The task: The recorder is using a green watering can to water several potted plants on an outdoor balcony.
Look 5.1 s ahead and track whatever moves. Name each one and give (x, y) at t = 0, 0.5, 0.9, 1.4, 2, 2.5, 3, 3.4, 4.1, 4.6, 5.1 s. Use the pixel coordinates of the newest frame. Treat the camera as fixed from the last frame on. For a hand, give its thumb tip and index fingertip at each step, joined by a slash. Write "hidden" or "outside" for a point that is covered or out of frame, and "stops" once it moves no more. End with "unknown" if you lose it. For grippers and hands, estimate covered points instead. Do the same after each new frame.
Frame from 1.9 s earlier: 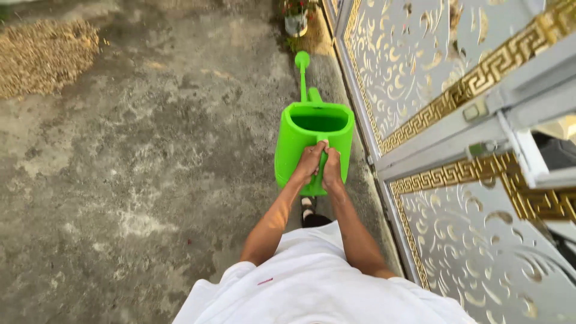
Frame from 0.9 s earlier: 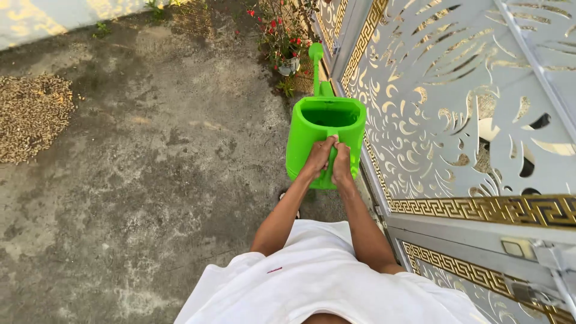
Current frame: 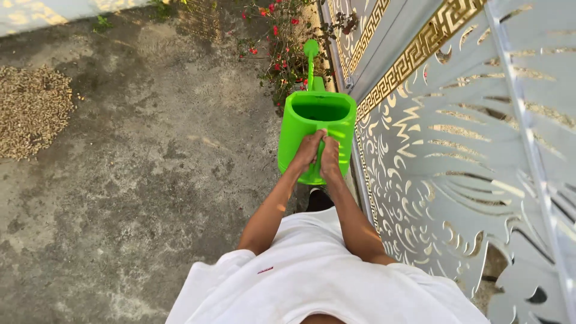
green watering can: (318, 125) (321, 84) (331, 82) (345, 79) (353, 76) (312, 92) (293, 112) (280, 121) (252, 140) (276, 147) (317, 128)
left hand: (323, 130)/(325, 144) (324, 87)/(329, 101) (335, 82)/(341, 95) (352, 78)/(354, 94) (358, 77)/(358, 94) (316, 93)/(321, 109) (296, 113)/(301, 129) (284, 125)/(289, 142) (256, 147)/(263, 162) (278, 153)/(283, 166) (321, 135)/(323, 150)
right hand: (329, 135)/(320, 137) (328, 93)/(325, 107) (340, 89)/(332, 96) (356, 85)/(347, 92) (363, 82)/(354, 89) (322, 99)/(314, 109) (302, 117)/(295, 127) (293, 129)/(284, 138) (266, 150)/(261, 160) (285, 158)/(280, 169) (328, 141)/(321, 148)

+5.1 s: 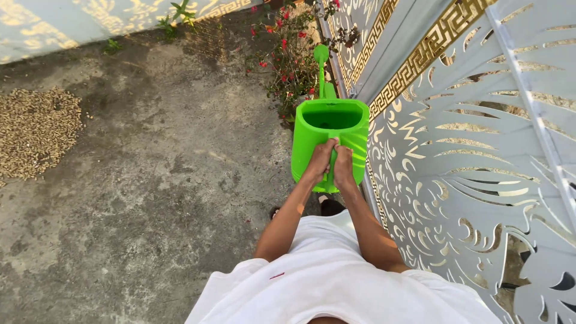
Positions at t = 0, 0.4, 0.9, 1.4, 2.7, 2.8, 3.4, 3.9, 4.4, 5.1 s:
green watering can: (330, 132) (351, 122) (358, 111) (338, 113) (209, 229) (199, 241) (146, 249) (124, 246) (98, 287) outside
left hand: (335, 138)/(336, 153) (357, 126)/(359, 142) (364, 112)/(366, 126) (344, 114)/(348, 128) (220, 240)/(236, 249) (210, 250)/(226, 258) (157, 247)/(177, 247) (134, 237)/(155, 232) (103, 281)/(123, 271) outside
right hand: (340, 145)/(334, 152) (361, 133)/(354, 139) (369, 120)/(358, 124) (349, 122)/(340, 130) (238, 222)/(241, 225) (228, 232)/(229, 235) (171, 238)/(183, 246) (144, 233)/(155, 239) (117, 268)/(130, 269) outside

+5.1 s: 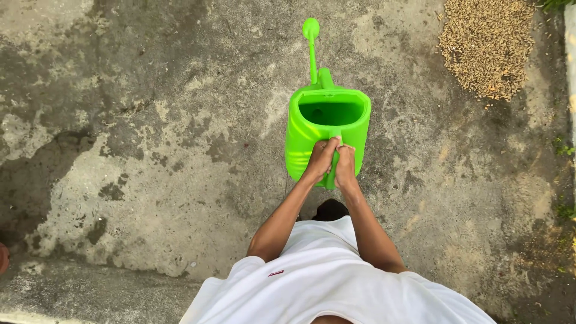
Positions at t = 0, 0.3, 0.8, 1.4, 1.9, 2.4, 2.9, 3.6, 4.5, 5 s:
green watering can: (328, 127) (331, 97) (365, 3) outside outside outside outside outside outside outside
left hand: (338, 136)/(336, 155) (340, 105)/(337, 124) (371, 13)/(370, 32) outside outside outside outside outside outside outside
right hand: (341, 144)/(332, 151) (342, 114)/(334, 121) (374, 20)/(364, 29) outside outside outside outside outside outside outside

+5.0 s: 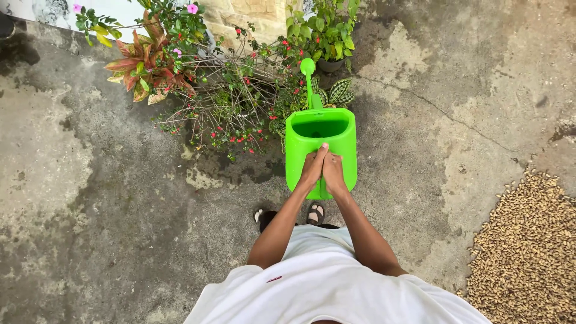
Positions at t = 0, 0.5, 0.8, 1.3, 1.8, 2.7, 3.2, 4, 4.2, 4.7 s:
green watering can: (321, 141) (331, 135) (328, 137) (328, 143) (290, 141) (276, 153) (299, 152) (278, 156) (262, 167) (187, 209)
left hand: (324, 144)/(330, 161) (333, 138)/(340, 152) (334, 143)/(338, 156) (332, 146)/(338, 159) (290, 142)/(299, 155) (279, 158)/(284, 173) (303, 156)/(302, 172) (284, 163)/(294, 176) (266, 173)/(278, 183) (185, 221)/(199, 222)
right hand: (327, 148)/(318, 157) (336, 141)/(327, 153) (334, 144)/(325, 157) (334, 149)/(325, 160) (296, 146)/(287, 157) (281, 159)/(273, 171) (306, 159)/(296, 170) (289, 164)/(286, 176) (273, 173)/(270, 187) (195, 218)/(194, 230)

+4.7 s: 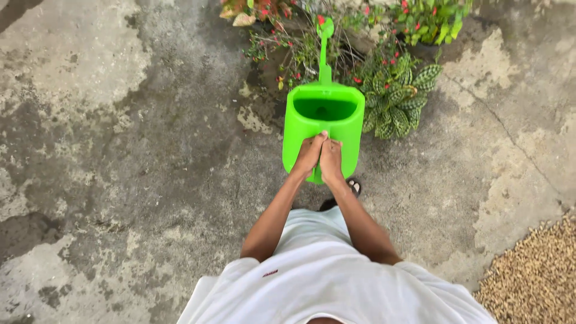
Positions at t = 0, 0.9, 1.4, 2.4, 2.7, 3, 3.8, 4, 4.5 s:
green watering can: (324, 123) (307, 58) (279, 32) outside outside outside outside outside outside
left hand: (323, 133)/(329, 140) (311, 72)/(321, 81) (279, 36)/(287, 49) outside outside outside outside outside outside
right hand: (327, 135)/(318, 147) (312, 75)/(303, 84) (284, 43)/(277, 56) outside outside outside outside outside outside

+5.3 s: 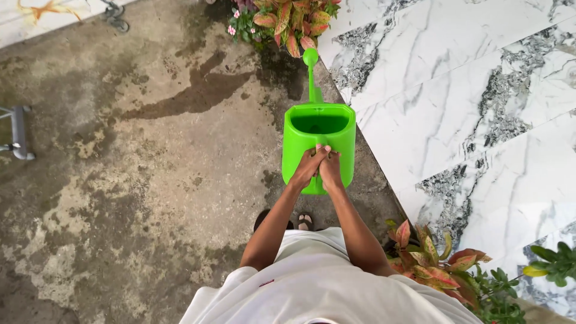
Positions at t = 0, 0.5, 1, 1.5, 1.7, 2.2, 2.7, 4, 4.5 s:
green watering can: (319, 137) (302, 76) (279, 26) outside outside outside outside outside outside
left hand: (328, 147)/(331, 152) (309, 80)/(313, 92) (279, 18)/(290, 41) outside outside outside outside outside outside
right hand: (319, 143)/(319, 148) (304, 81)/(302, 89) (284, 30)/(279, 39) outside outside outside outside outside outside

